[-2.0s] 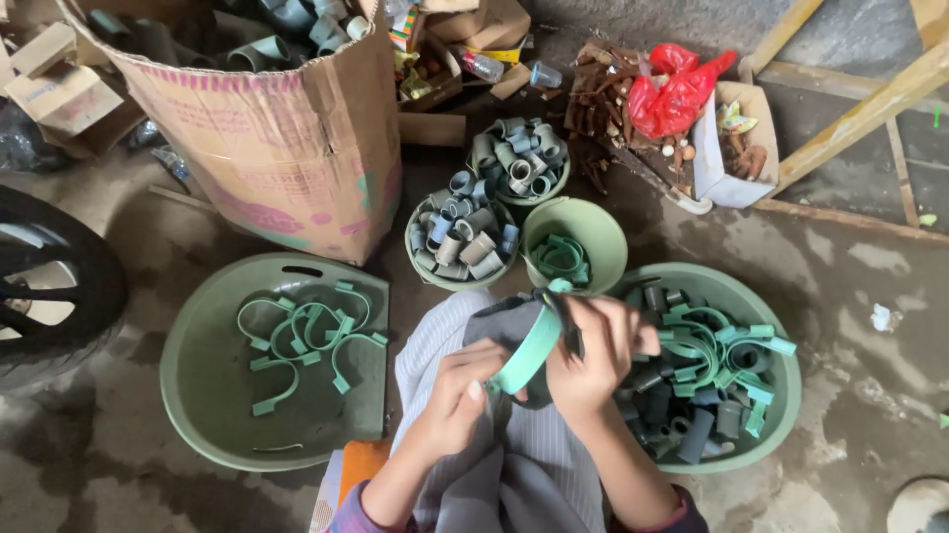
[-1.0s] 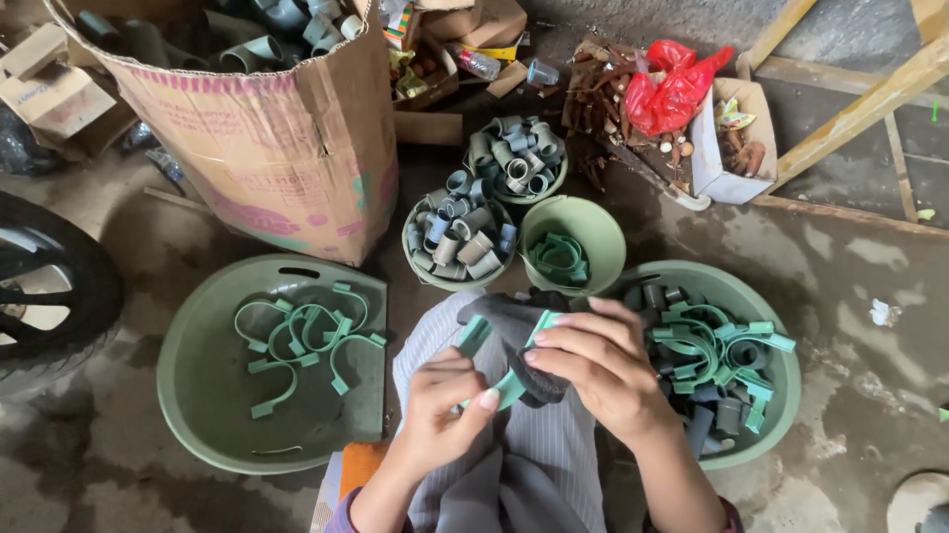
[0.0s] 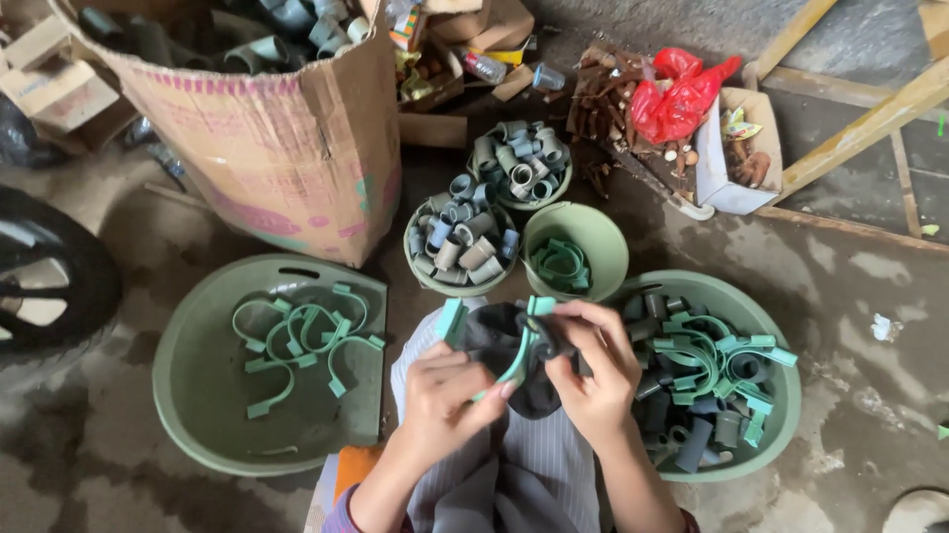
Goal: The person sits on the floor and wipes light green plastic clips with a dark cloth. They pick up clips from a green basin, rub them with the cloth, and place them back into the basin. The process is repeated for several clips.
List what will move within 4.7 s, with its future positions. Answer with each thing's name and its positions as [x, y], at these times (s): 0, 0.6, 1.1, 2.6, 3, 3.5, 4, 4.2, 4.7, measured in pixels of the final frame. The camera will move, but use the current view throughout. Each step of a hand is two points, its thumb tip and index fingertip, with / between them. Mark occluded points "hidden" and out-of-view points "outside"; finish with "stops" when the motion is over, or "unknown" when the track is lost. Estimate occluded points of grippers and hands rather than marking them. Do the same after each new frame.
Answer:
light green U-shaped plastic clip: [515, 367] [521, 371] [520, 369] [490, 357] [489, 358] [516, 344] [536, 349] [537, 309] [473, 348]
dark cloth with lime patch: [504, 341] [506, 344] [529, 348] [520, 358] [520, 366] [544, 374] [529, 377] [541, 357] [539, 365]
left hand: [511, 378]/[476, 402] [514, 383]/[475, 413] [479, 378]/[472, 423] [433, 370]/[461, 419] [432, 369]/[467, 419] [451, 360]/[486, 308] [471, 360]/[512, 349] [493, 356]/[509, 313] [469, 359]/[486, 350]
right hand: [564, 338]/[550, 320] [562, 335]/[556, 316] [564, 345]/[561, 322] [557, 358]/[526, 349] [564, 352]/[538, 326] [497, 386]/[482, 387] [514, 381]/[505, 381] [521, 380]/[525, 361] [586, 354]/[582, 338]

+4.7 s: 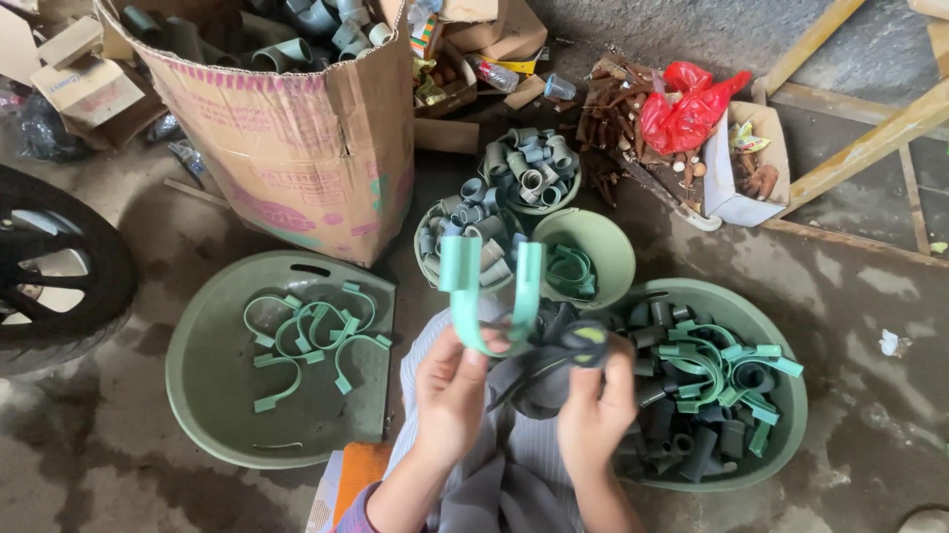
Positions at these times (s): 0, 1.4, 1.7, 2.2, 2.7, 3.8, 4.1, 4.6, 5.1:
light green U-shaped plastic clip: [483, 341] [512, 363] [513, 366] [514, 359] [540, 369] [527, 360] [532, 358] [524, 346] [531, 317]
dark cloth with lime patch: [546, 363] [557, 341] [555, 342] [552, 364] [548, 347] [545, 367] [541, 367] [537, 372] [542, 340]
left hand: [479, 351]/[495, 343] [438, 315]/[463, 348] [435, 321]/[465, 347] [430, 337]/[455, 335] [455, 358]/[473, 374] [453, 364]/[466, 380] [457, 363]/[467, 381] [488, 392]/[497, 370] [504, 430]/[519, 384]
right hand: [591, 354]/[588, 338] [540, 373]/[543, 364] [543, 383]/[544, 368] [587, 374]/[588, 358] [572, 354]/[601, 327] [568, 350]/[568, 323] [568, 347]/[571, 319] [562, 358]/[561, 341] [517, 380]/[507, 353]

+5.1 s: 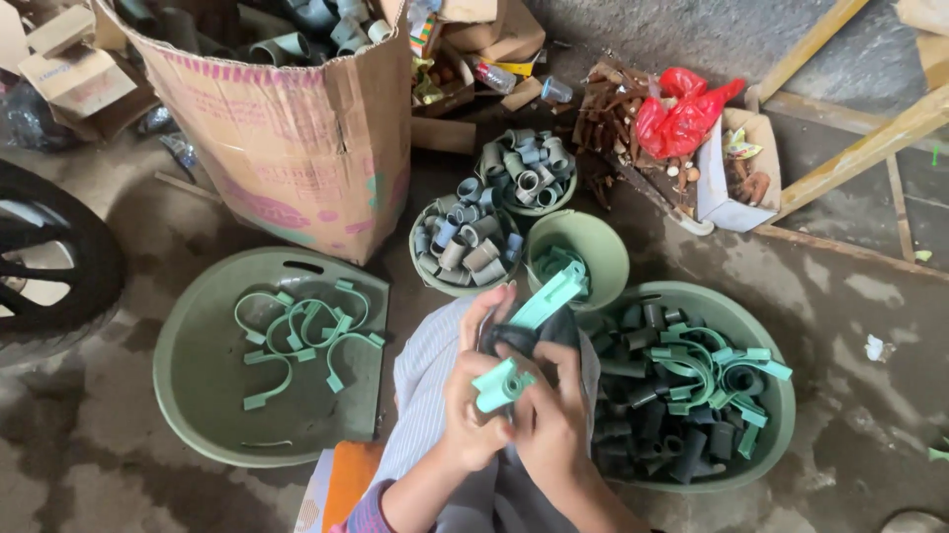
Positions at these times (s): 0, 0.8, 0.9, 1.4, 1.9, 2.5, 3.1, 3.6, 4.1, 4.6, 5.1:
light green U-shaped plastic clip: [531, 314] [535, 339] [533, 331] [533, 320] [458, 338] [459, 338] [559, 343] [553, 310] [504, 338] [510, 356] [497, 371]
dark cloth with lime patch: [540, 338] [567, 360] [560, 347] [549, 355] [547, 344] [549, 370] [526, 336] [525, 350] [531, 350] [537, 348] [535, 358]
left hand: [502, 427]/[517, 381] [530, 357]/[555, 349] [517, 385]/[563, 325] [501, 405]/[567, 330] [557, 446]/[535, 366] [571, 413]/[548, 316] [477, 343]/[504, 293] [505, 358]/[517, 327] [510, 348]/[514, 348] [498, 331]/[512, 342] [473, 319]/[489, 334]
right hand: [514, 377]/[505, 350] [585, 377]/[588, 359] [533, 389]/[538, 389] [550, 379]/[541, 369] [580, 353]/[550, 340] [594, 332]/[594, 309] [505, 368]/[510, 343] [506, 383]/[525, 348] [508, 389]/[542, 365] [505, 391]/[560, 391] [531, 382]/[541, 360]

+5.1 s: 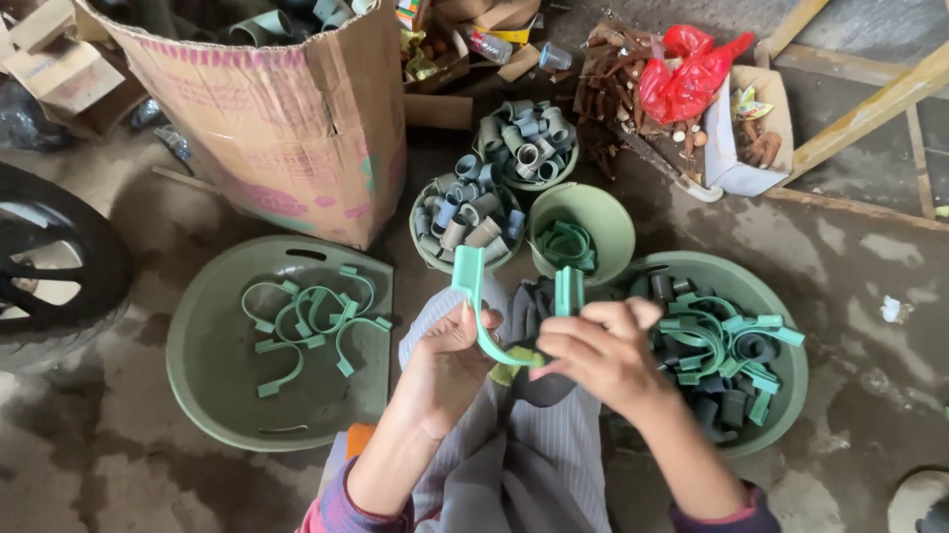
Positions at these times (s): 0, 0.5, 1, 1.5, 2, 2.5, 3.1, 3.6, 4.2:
light green U-shaped plastic clip: [497, 352] [503, 351] [498, 347] [504, 344] [506, 340] [506, 363] [510, 356] [497, 307] [537, 295]
dark cloth with lime patch: [534, 338] [536, 343] [531, 349] [533, 350] [550, 346] [542, 341] [544, 336] [554, 350] [541, 332]
left hand: [470, 301]/[487, 316] [471, 298]/[485, 315] [480, 324]/[497, 338] [479, 319]/[490, 331] [462, 321]/[473, 330] [460, 329]/[471, 342] [473, 331]/[484, 341] [501, 340]/[527, 347] [528, 418]/[545, 330]
right hand: [531, 362]/[540, 340] [541, 355]/[537, 329] [534, 334]/[542, 329] [525, 339]/[537, 333] [578, 331]/[579, 337] [564, 323]/[572, 322] [577, 328]/[575, 323] [591, 316]/[586, 318] [562, 350]/[532, 344]

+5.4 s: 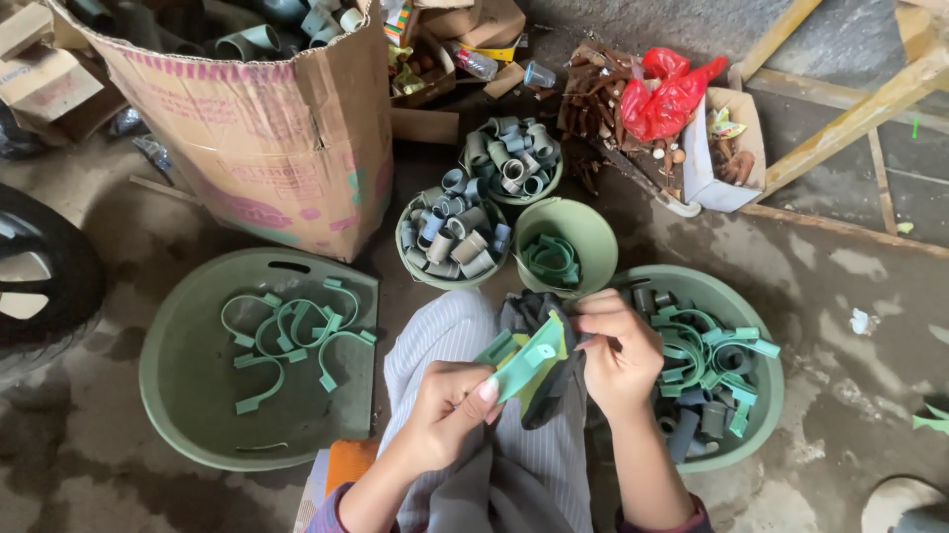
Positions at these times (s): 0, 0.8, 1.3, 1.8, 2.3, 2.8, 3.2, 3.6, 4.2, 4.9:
light green U-shaped plastic clip: [519, 367] [483, 327] [511, 321] [499, 345] [534, 234] [573, 240] [567, 237] [550, 228] hidden hidden
dark cloth with lime patch: [543, 355] [503, 338] [510, 344] [522, 350] [557, 365] [561, 331] [559, 308] [560, 293] [347, 321] [312, 311]
light green U-shaped plastic clip: [279, 378] [279, 378] [279, 378] [279, 378] [279, 378] [279, 378] [279, 378] [279, 378] [279, 378] [265, 326]
left hand: [492, 381]/[486, 424] [462, 370]/[494, 389] [475, 379]/[501, 393] [480, 398]/[514, 411] [553, 274]/[560, 277] [564, 251]/[576, 241] [559, 256]/[571, 234] [519, 262]/[525, 265] [298, 382]/[302, 383] [281, 338]/[276, 339]
right hand: [579, 316]/[578, 328] [480, 361]/[495, 339] [481, 375]/[500, 350] [548, 343]/[532, 329] [611, 299]/[607, 278] [596, 265]/[586, 271] [591, 267]/[578, 261] [570, 235]/[552, 234] [292, 300]/[298, 302] [282, 291]/[286, 300]

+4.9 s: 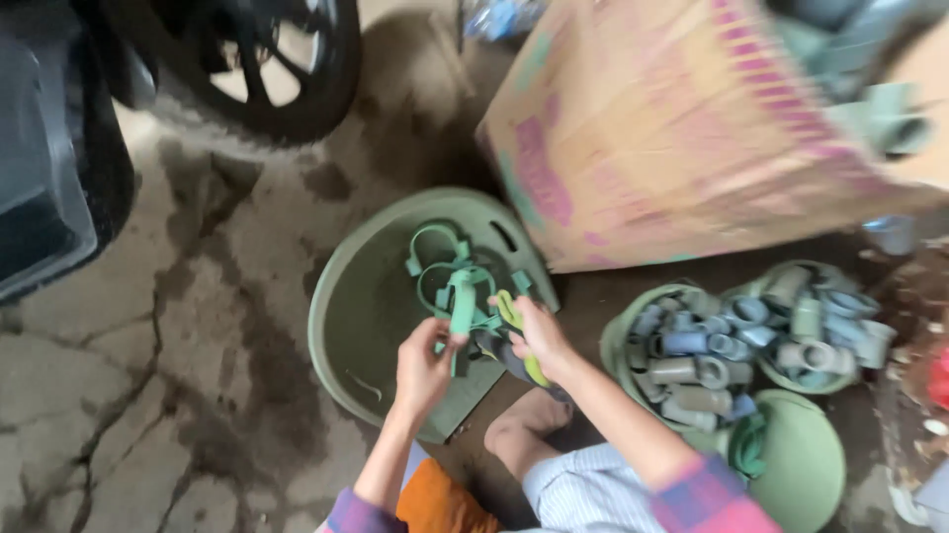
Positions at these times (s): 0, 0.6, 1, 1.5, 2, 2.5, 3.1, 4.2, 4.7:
dark cloth with lime patch: [519, 349] outside outside outside outside outside outside outside outside
light green U-shaped plastic clip: [461, 314] outside outside outside outside outside outside outside outside
left hand: [464, 336]/[459, 332] outside outside outside outside outside outside outside outside
right hand: [507, 300]/[505, 315] outside outside outside outside outside outside outside outside

